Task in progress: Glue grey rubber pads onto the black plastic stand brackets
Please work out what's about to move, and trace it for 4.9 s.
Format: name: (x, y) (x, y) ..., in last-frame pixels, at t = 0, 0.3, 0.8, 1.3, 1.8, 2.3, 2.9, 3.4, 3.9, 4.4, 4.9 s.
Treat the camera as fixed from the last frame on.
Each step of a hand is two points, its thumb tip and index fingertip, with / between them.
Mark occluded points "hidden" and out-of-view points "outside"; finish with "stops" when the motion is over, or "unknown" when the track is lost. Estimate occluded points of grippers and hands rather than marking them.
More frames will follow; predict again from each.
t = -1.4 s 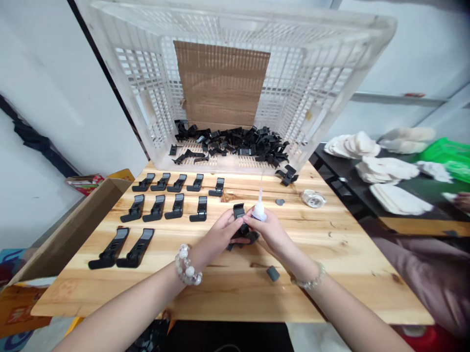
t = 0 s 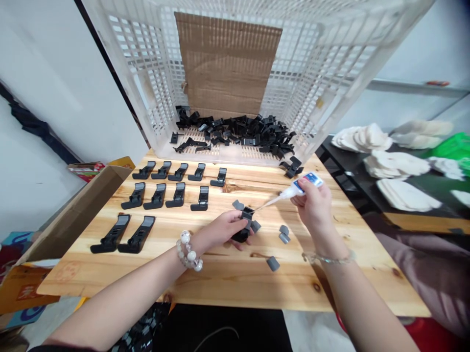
white glue bottle with blue label: (303, 186) (301, 186) (300, 185) (301, 185) (301, 185) (292, 182) (261, 203) (267, 201) (263, 205) (266, 200) (265, 200)
black plastic stand bracket: (242, 225) (242, 226) (242, 225) (242, 225) (241, 224) (233, 202) (242, 212) (244, 219) (245, 221) stops
grey rubber pad: (247, 215) (247, 216) (246, 217) (246, 216) (246, 215) (233, 195) (242, 206) (247, 209) (247, 211) stops
left hand: (255, 220)/(251, 227) (255, 220)/(250, 227) (256, 220)/(250, 228) (255, 220)/(249, 228) (255, 219)/(249, 227) (241, 201)/(242, 202) (249, 211)/(253, 209) (254, 217)/(256, 221) (255, 220)/(255, 223) stops
right hand: (296, 178)/(308, 188) (295, 179)/(306, 187) (294, 179)/(306, 188) (294, 180)/(305, 187) (296, 181)/(306, 187) (293, 186)/(295, 182) (247, 209)/(250, 205) (250, 205)/(255, 204) (249, 208)/(253, 208) (248, 209)/(256, 206) (248, 210)/(257, 207)

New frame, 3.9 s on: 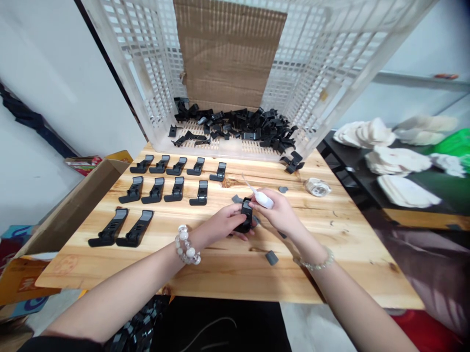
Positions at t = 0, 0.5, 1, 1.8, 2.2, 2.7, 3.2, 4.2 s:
white glue bottle with blue label: (263, 199) (266, 195) (265, 195) (281, 185) (284, 186) (281, 187) (273, 188) (245, 197)
black plastic stand bracket: (245, 216) (245, 216) (246, 217) (239, 208) (181, 209) (173, 225) (161, 228) (161, 228)
grey rubber pad: (247, 206) (248, 207) (249, 207) (242, 200) (186, 198) (176, 217) (168, 215) (168, 215)
left hand: (255, 214)/(255, 218) (255, 217)/(258, 217) (254, 218)/(257, 218) (245, 205)/(250, 208) (182, 203)/(181, 191) (177, 230)/(172, 212) (206, 157)/(204, 158) (211, 148)/(208, 142)
right hand: (249, 203)/(252, 202) (247, 204)/(255, 201) (247, 205)/(257, 202) (263, 188)/(271, 192) (267, 186)/(275, 190) (264, 189)/(273, 191) (258, 191)/(265, 193) (240, 205)/(244, 200)

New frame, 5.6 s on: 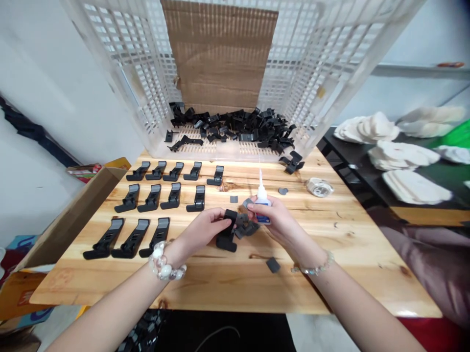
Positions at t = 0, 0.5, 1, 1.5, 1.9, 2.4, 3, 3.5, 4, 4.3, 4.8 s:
white glue bottle with blue label: (262, 205) (253, 209) (257, 209) (260, 207) (256, 210) (253, 210) (266, 205) (255, 212) (250, 214) (253, 211) (280, 186)
black plastic stand bracket: (227, 231) (229, 220) (223, 213) (221, 212) (221, 211) (233, 222) (229, 213) (234, 223) (234, 224) (236, 221) (229, 219)
grey rubber pad: (248, 204) (243, 211) hidden hidden hidden (237, 217) (251, 207) (236, 220) (235, 217) (236, 214) (230, 211)
left hand: (236, 220)/(237, 222) (242, 219)/(238, 217) (239, 217)/(235, 212) (237, 217)/(234, 210) (235, 217)/(232, 210) (235, 231)/(244, 218) (231, 207)/(242, 213) (239, 213)/(240, 224) (237, 213)/(242, 221) (243, 220)/(249, 217) (234, 214)/(239, 218)
right hand: (247, 206)/(250, 206) (241, 221)/(242, 217) (241, 218)/(243, 212) (242, 212)/(242, 207) (239, 221)/(238, 216) (236, 218)/(240, 218) (249, 207)/(253, 207) (238, 222)/(242, 219) (235, 222)/(239, 222) (236, 220)/(243, 217) (277, 181)/(277, 186)

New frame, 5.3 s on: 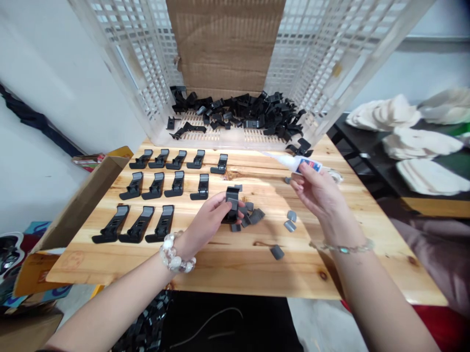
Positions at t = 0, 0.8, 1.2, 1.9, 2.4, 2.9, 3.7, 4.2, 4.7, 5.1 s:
white glue bottle with blue label: (301, 164) (306, 177) (306, 177) (306, 176) (307, 176) (309, 171) (266, 194) (271, 193) (262, 200) (262, 200)
black plastic stand bracket: (231, 205) (238, 218) (238, 219) (238, 219) (238, 218) (237, 217) (238, 207) (242, 209) (243, 212) (243, 213)
grey rubber pad: (232, 197) (242, 209) (242, 209) (242, 209) (242, 209) (240, 207) (238, 199) (244, 201) stops
left hand: (235, 201)/(242, 205) (244, 214)/(251, 217) (245, 214)/(251, 217) (245, 214)/(251, 218) (244, 214)/(250, 220) (243, 211)/(250, 216) (242, 204)/(245, 199) (245, 211)/(249, 200) stops
right hand: (299, 164)/(302, 168) (298, 174)/(304, 171) (297, 175)/(304, 172) (297, 174)/(306, 173) (297, 174)/(306, 171) (305, 165)/(311, 168) (248, 203)/(250, 197) (250, 198)/(255, 198) (248, 201)/(252, 204) (249, 201)/(253, 202)

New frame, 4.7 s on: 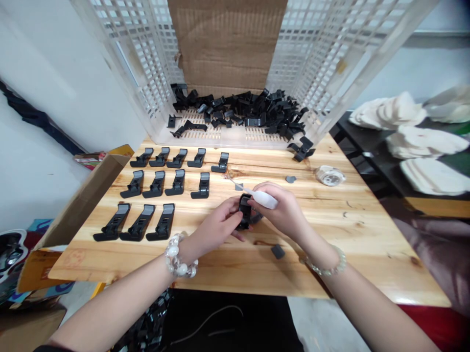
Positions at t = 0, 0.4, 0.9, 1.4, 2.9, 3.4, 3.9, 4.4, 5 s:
white glue bottle with blue label: (264, 199) (264, 200) (268, 191) (267, 191) (275, 183) (274, 182) (278, 183) (278, 181) (281, 180)
black plastic stand bracket: (244, 211) (244, 212) (246, 213) (246, 213) (232, 216) (227, 213) (193, 218) hidden hidden
grey rubber pad: (245, 201) (246, 202) (247, 203) (247, 203) (236, 202) (232, 199) (197, 205) hidden hidden
grey rubber pad: (239, 187) (239, 187) (239, 187) (239, 187) (239, 187) (239, 187) (239, 187) (239, 187) (256, 188)
left hand: (248, 213)/(251, 202) (249, 213)/(251, 203) (250, 214)/(254, 204) (249, 215)/(253, 205) (241, 200)/(242, 211) (237, 196)/(236, 207) (197, 204)/(197, 197) (231, 193)/(236, 189) (249, 188)/(256, 192)
right hand: (250, 201)/(254, 203) (250, 200)/(255, 201) (246, 202)/(257, 196) (247, 202)/(257, 196) (257, 191)/(263, 190) (256, 192)/(265, 191) (260, 189)/(268, 193) (260, 190)/(268, 190) (264, 190)/(266, 190)

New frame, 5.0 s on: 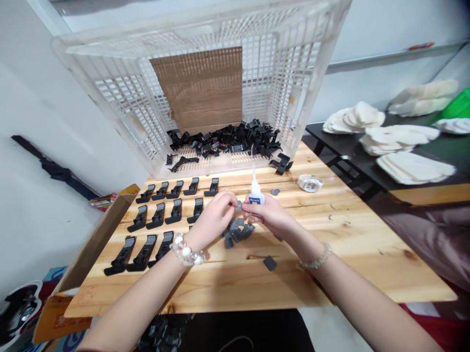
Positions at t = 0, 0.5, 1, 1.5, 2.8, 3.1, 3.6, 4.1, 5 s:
white glue bottle with blue label: (256, 196) (259, 196) (255, 196) (259, 193) (245, 208) (249, 203) (271, 183) (282, 184) (279, 188)
black plastic stand bracket: (188, 160) (188, 160) (188, 160) hidden (228, 218) (226, 216) (227, 219) (229, 221) (231, 224)
grey rubber pad: (239, 205) (242, 204) (243, 207) (245, 204) (231, 214) (226, 210) (227, 212) (229, 214) (232, 217)
left hand: (231, 206)/(238, 209) (235, 207)/(241, 207) (224, 182)/(225, 182) unknown
right hand: (242, 207)/(246, 206) (245, 204)/(245, 199) (241, 203)/(249, 208) (244, 200)/(250, 199) (229, 218)/(237, 217) (237, 202)/(246, 202) (264, 181)/(271, 182) (278, 181)/(286, 179) (273, 187)/(280, 185)

